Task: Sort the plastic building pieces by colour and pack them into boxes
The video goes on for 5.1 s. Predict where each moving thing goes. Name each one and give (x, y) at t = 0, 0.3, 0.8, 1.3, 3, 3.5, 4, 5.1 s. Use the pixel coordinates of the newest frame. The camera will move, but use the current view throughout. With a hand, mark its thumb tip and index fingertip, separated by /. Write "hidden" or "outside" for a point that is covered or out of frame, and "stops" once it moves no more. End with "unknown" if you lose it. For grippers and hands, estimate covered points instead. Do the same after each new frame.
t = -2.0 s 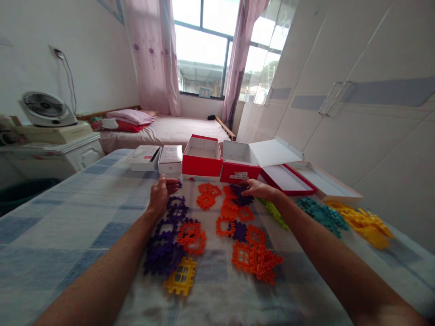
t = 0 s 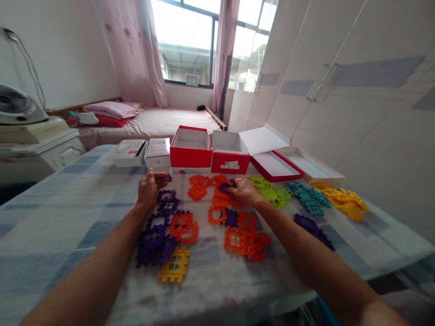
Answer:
small purple building piece: (226, 188) (232, 181) (230, 216) (228, 214) hidden hidden hidden hidden
yellow window piece: (175, 264) (175, 264) (175, 264) (175, 264) (205, 272) (374, 213) hidden hidden
small stack of orange pieces: (184, 227) (184, 227) (184, 227) (184, 227) (184, 227) (184, 227) (184, 227) (203, 182)
right hand: (226, 190)/(227, 187) (235, 180)/(234, 183) (233, 220)/(233, 214) (230, 213)/(229, 210) (204, 297)/(210, 261) (369, 209)/(381, 214) (307, 196)/(308, 186) (209, 192)/(205, 182)

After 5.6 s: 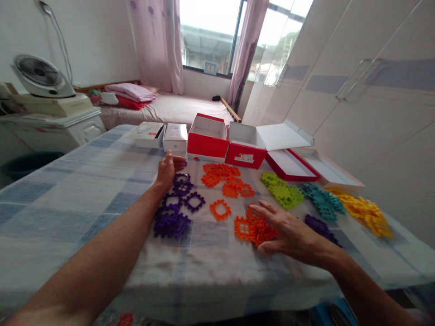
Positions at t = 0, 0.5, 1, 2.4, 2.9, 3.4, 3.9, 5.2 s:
cluster of orange building pieces: (255, 227) (235, 199) (243, 194) stops
little purple building piece: (184, 164) (185, 163) (184, 163) (181, 164) (175, 158) (177, 159) (176, 158) (167, 151)
handful of purple frame pieces: (181, 185) (181, 185) (181, 185) (171, 200) (186, 196) (295, 223) (288, 221) (288, 221)
left hand: (170, 150)/(183, 161) (170, 150)/(183, 161) (167, 149)/(182, 160) (183, 169)/(180, 165) (178, 160)/(174, 159) (179, 162)/(177, 160) (178, 161)/(177, 158) (168, 155)/(168, 153)
right hand: (261, 247)/(251, 207) (243, 206)/(241, 183) (191, 195)/(194, 176) (181, 209)/(170, 191) (195, 206)/(184, 179) (307, 235)/(293, 207) (223, 227)/(214, 208) (172, 224)/(165, 198)

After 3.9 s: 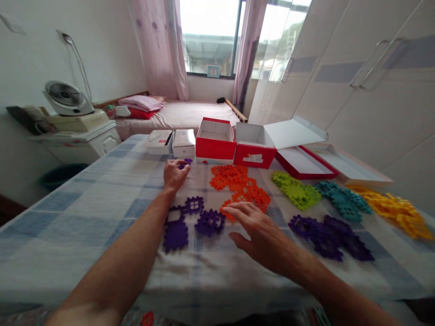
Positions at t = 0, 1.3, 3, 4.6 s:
little purple building piece: (186, 163) (177, 157) (180, 159) hidden
stack of purple building pieces: (210, 223) (183, 230) (304, 224) (371, 244)
pair of purple square pieces: (175, 231) (175, 231) (175, 231) (204, 232)
left hand: (188, 165)/(187, 163) (178, 160)/(178, 158) (182, 162)/(181, 161) unknown
right hand: (236, 230)/(226, 211) (186, 227)/(178, 202) (314, 217)/(311, 207) (204, 253)/(212, 234)

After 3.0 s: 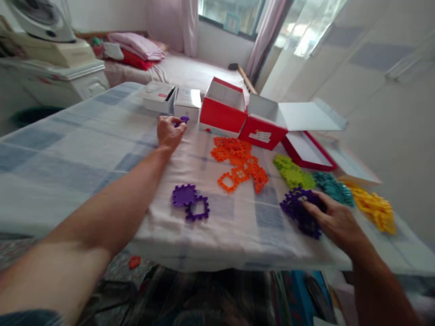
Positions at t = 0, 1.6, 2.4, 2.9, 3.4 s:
little purple building piece: (182, 120) hidden (278, 206) hidden hidden
stack of purple building pieces: (300, 206) (372, 230) (372, 230) (317, 221) (302, 216)
pair of purple square pieces: (190, 201) (194, 196) (288, 214) (291, 219) (287, 214)
right hand: (309, 201)/(307, 192) (199, 215)/(208, 200) (292, 221)/(299, 211) (332, 216)/(335, 210) (331, 217)/(332, 209)

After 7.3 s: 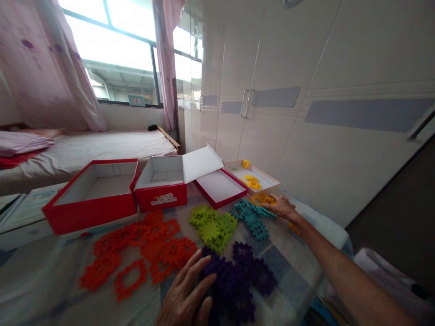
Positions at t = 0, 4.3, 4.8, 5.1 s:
bunch of yellow building pieces: (267, 200) (250, 178) stops
yellow building piece: (294, 228) (294, 228) (290, 204) (254, 182)
right hand: (263, 203)/(269, 195) (288, 215)/(288, 205) (284, 203)/(283, 200) (260, 177)/(264, 175)

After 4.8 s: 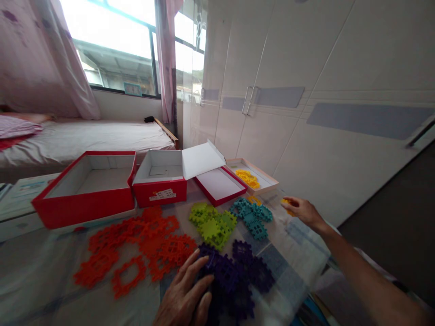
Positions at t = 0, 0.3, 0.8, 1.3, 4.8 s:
yellow building piece: (289, 205) (254, 181) (254, 181) (254, 181) hidden
shallow crimson box lid: (220, 184) (220, 184) (220, 184) (220, 184) (255, 168)
right hand: (282, 203)/(281, 200) (260, 176)/(264, 174) (259, 203)/(260, 206) (258, 206)/(260, 208) (270, 173)/(272, 171)

